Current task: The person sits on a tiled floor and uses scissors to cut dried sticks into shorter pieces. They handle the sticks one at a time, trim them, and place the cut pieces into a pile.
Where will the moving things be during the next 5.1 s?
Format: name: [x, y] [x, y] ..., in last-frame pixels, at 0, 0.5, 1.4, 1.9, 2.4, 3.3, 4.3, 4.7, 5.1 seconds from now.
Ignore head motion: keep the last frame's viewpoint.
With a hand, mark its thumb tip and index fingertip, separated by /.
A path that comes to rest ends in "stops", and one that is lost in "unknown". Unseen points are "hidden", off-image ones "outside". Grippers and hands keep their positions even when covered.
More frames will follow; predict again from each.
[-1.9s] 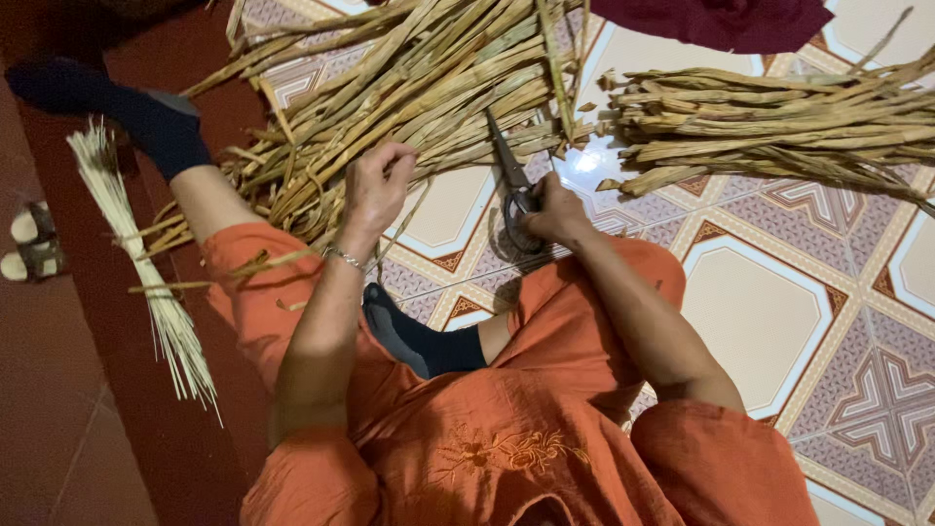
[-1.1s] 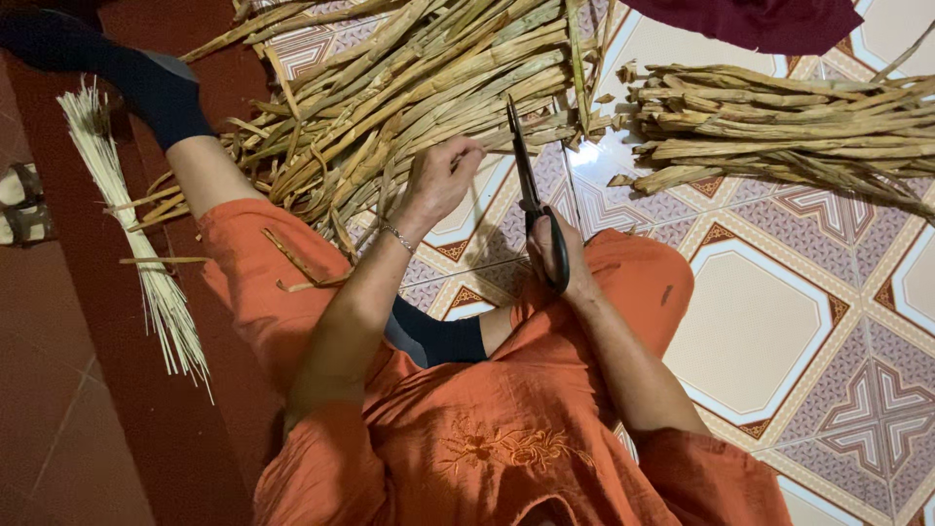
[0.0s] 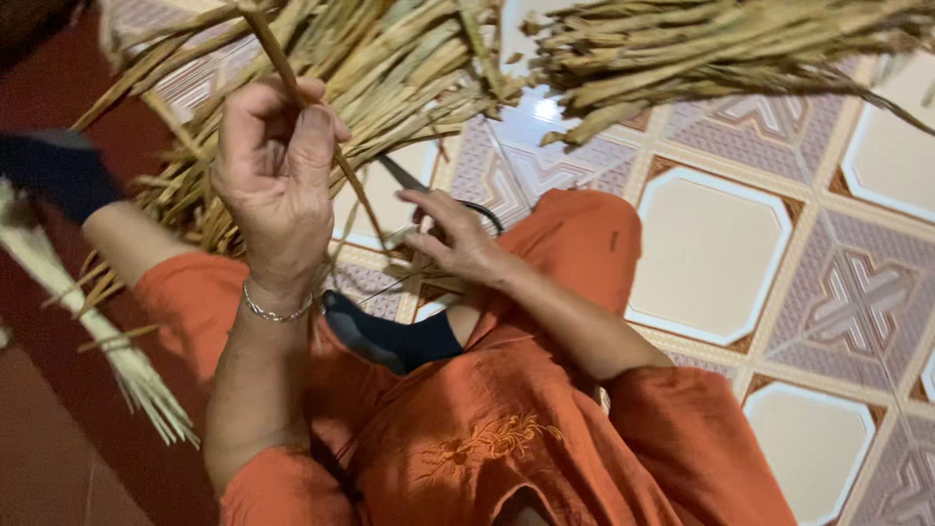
thin dried brown stalk: [330, 146] [451, 146] hidden hidden hidden hidden hidden hidden hidden
bunch of dried flat stalks: hidden hidden hidden [472, 53] [418, 120] [457, 163] [460, 213] [494, 214] [454, 158]
left hand: [315, 109]/[310, 108] [438, 100]/[442, 85] [413, 168]/[408, 144] [418, 188]/[417, 172] [415, 161]/[409, 142] [464, 171]/[475, 193] [389, 191]/[382, 179] [400, 142]/[395, 141] [456, 177]/[452, 182]
right hand: [408, 237]/[403, 195] [421, 245]/[416, 222] [755, 71]/[773, 75] [486, 87]/[498, 70] [450, 164]/[451, 173] [480, 105]/[471, 119] [554, 78]/[533, 87] [515, 79]/[499, 95] [495, 75]/[489, 79]

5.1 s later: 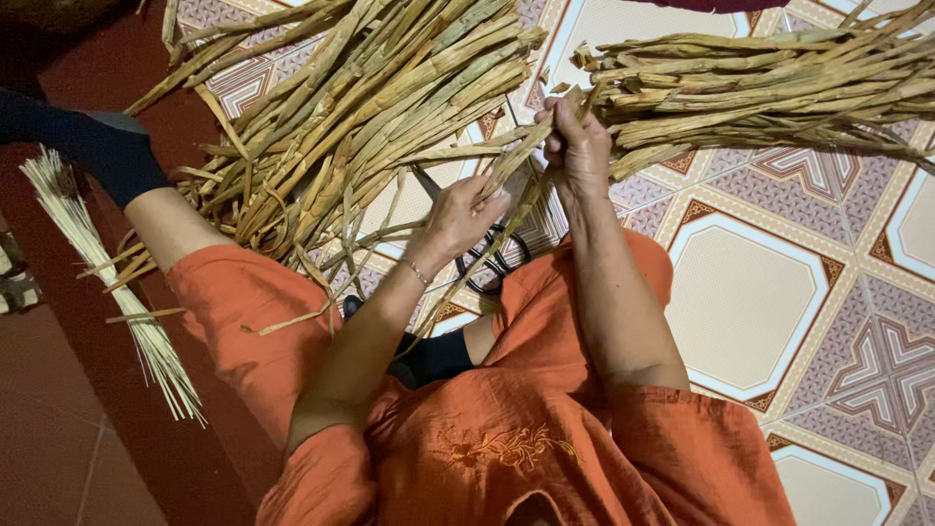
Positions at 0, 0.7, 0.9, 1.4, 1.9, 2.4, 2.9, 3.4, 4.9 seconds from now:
bunch of dried flat stalks: [504, 175] [540, 196] [541, 208] [511, 208] [519, 211] [492, 175] [500, 155] [518, 148] [513, 209]
left hand: [503, 194]/[498, 198] [543, 205]/[535, 211] [529, 227]/[523, 230] [413, 225]/[421, 238] [388, 99]/[385, 97] [463, 195]/[462, 187] [500, 178]/[488, 135] [505, 147]/[511, 142] [454, 258]/[446, 260]
right hand: [558, 101]/[550, 104] [596, 114]/[587, 115] [619, 110]/[622, 101] [652, 81]/[638, 98] [592, 86]/[578, 98] [585, 86]/[574, 84] [579, 93]/[563, 96] [575, 105]/[569, 91] [669, 89]/[666, 86]

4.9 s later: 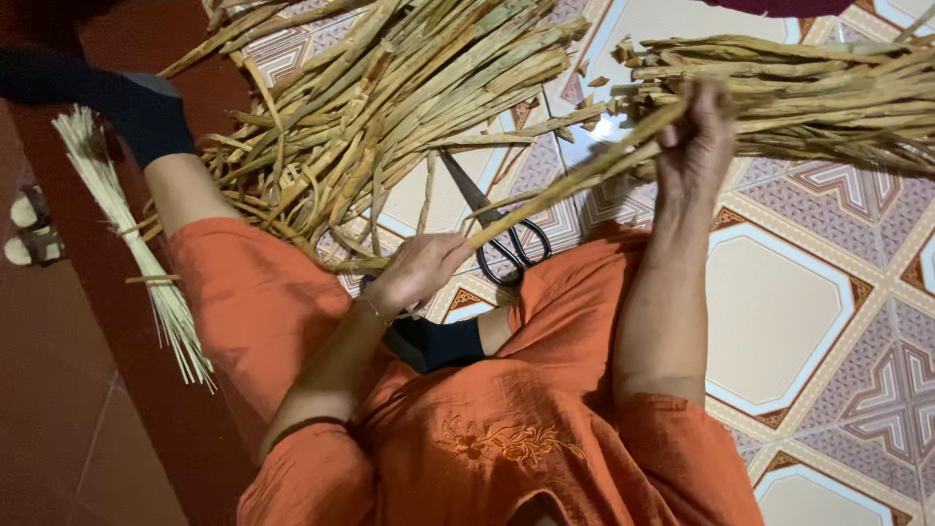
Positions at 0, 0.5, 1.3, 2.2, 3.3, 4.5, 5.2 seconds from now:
black-handled scissors: [491, 222] [491, 222] [484, 209] [483, 208] [547, 137] [491, 193] [503, 188]
bunch of dried flat stalks: [533, 205] [522, 161] [275, 152] [399, 168] [468, 213] [436, 174] [449, 177]
left hand: [469, 251]/[461, 253] [536, 155]/[537, 150] [318, 128]/[328, 102] [419, 146]/[420, 137] [485, 202]/[496, 211] [448, 139]/[463, 152] [467, 155]/[477, 159]
right hand: [705, 88]/[702, 84] [583, 113]/[564, 88] [493, 233]/[508, 208] [494, 230]/[506, 199] [510, 177]/[526, 141] [490, 212]/[487, 192] [507, 196]/[491, 198]

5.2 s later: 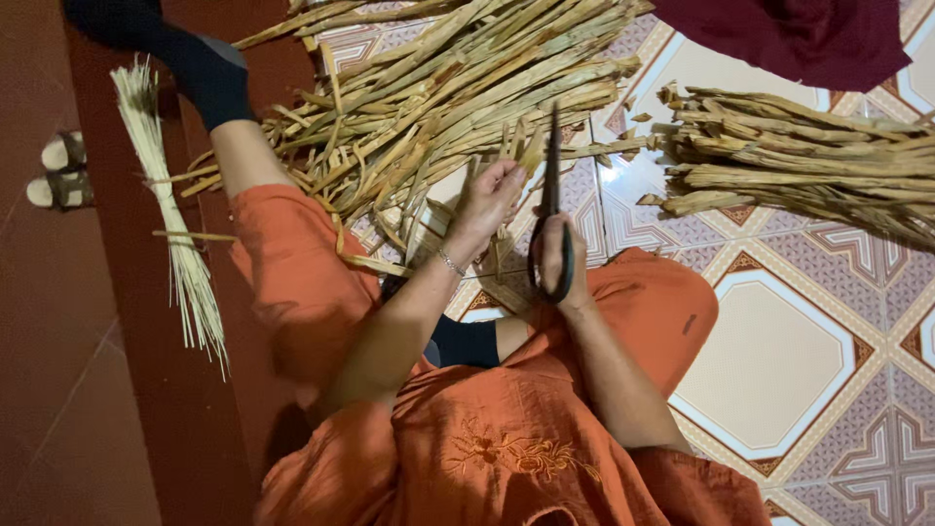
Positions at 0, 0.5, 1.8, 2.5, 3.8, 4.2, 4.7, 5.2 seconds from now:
black-handled scissors: [552, 209] [570, 202] [566, 213] [582, 214] [579, 207] [565, 215] [566, 214] [584, 213]
bunch of dried flat stalks: [500, 190] [399, 146] [514, 186] [453, 128] [495, 181] [512, 181] [510, 190] [474, 142]
left hand: [522, 172]/[528, 178] [424, 100]/[416, 88] [544, 165]/[542, 172] [473, 79]/[470, 80] [519, 169]/[518, 172] [540, 165]/[536, 173] [536, 180]/[531, 191] [500, 117]/[492, 106]
right hand: [555, 217]/[536, 217] [568, 212]/[554, 207] [568, 222]/[553, 225] [594, 212]/[560, 214] [578, 215]/[565, 203] [562, 223]/[553, 223] [574, 222]/[549, 223] [587, 213]/[563, 209]

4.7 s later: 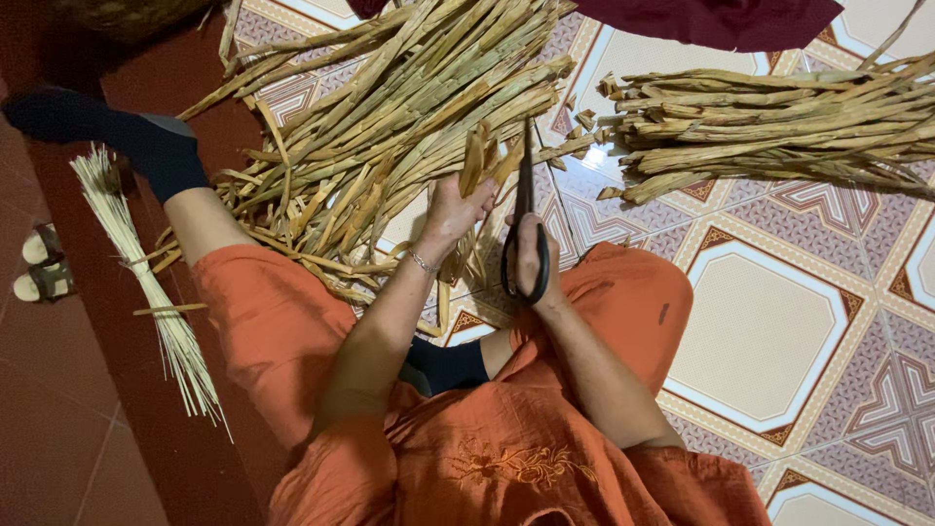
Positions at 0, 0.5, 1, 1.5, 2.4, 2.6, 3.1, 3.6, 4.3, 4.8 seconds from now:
black-handled scissors: [526, 212] [542, 207] [523, 209] [529, 210] [566, 196] [556, 192] [552, 195] [561, 194] [558, 189] [566, 187]
bunch of dried flat stalks: [469, 197] [426, 156] [452, 176] [464, 176] [465, 145] [471, 143] [471, 169] [470, 161] [454, 144] [464, 176]
left hand: [491, 183]/[489, 194] [447, 127]/[436, 118] [482, 161]/[480, 160] [494, 167]/[493, 165] [485, 128]/[479, 125] [492, 135]/[482, 148] [495, 164]/[492, 170] [493, 157]/[485, 167] [470, 128]/[460, 136] [484, 178]/[479, 187]
right hand: [533, 218]/[512, 222] [543, 208]/[523, 207] [523, 220]/[515, 200] [529, 221]/[517, 216] [578, 195]/[543, 194] [563, 200]/[536, 193] [554, 203]/[533, 208] [563, 201]/[537, 201] [564, 197]/[539, 193] [572, 191]/[544, 193]

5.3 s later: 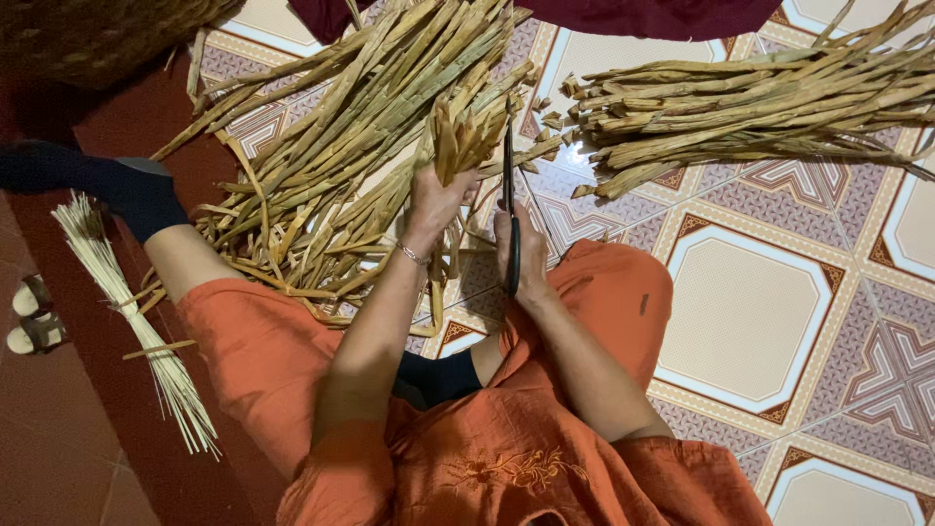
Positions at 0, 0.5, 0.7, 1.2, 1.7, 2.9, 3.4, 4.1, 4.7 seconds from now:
black-handled scissors: [510, 202] [538, 189] [521, 191] [520, 193] [521, 198] [510, 186] [499, 211] stops
bunch of dried flat stalks: [450, 175] [413, 167] [430, 148] [439, 170] [446, 175] [430, 180] [465, 190] [553, 181] [545, 203]
left hand: [471, 172]/[470, 178] [435, 160]/[426, 156] [445, 133]/[433, 131] [467, 161]/[460, 157] [474, 170]/[471, 169] [458, 179]/[453, 170] [489, 190]/[480, 166] [483, 206]/[477, 178] [519, 205]/[511, 186]
right hand: [504, 212]/[503, 205] [542, 191]/[519, 192] [525, 199]/[505, 202] [520, 202]/[508, 216] [512, 206]/[512, 202] [505, 213]/[531, 178] [476, 193]/[492, 164] [652, 116]/[618, 122] [556, 164]/[557, 153]

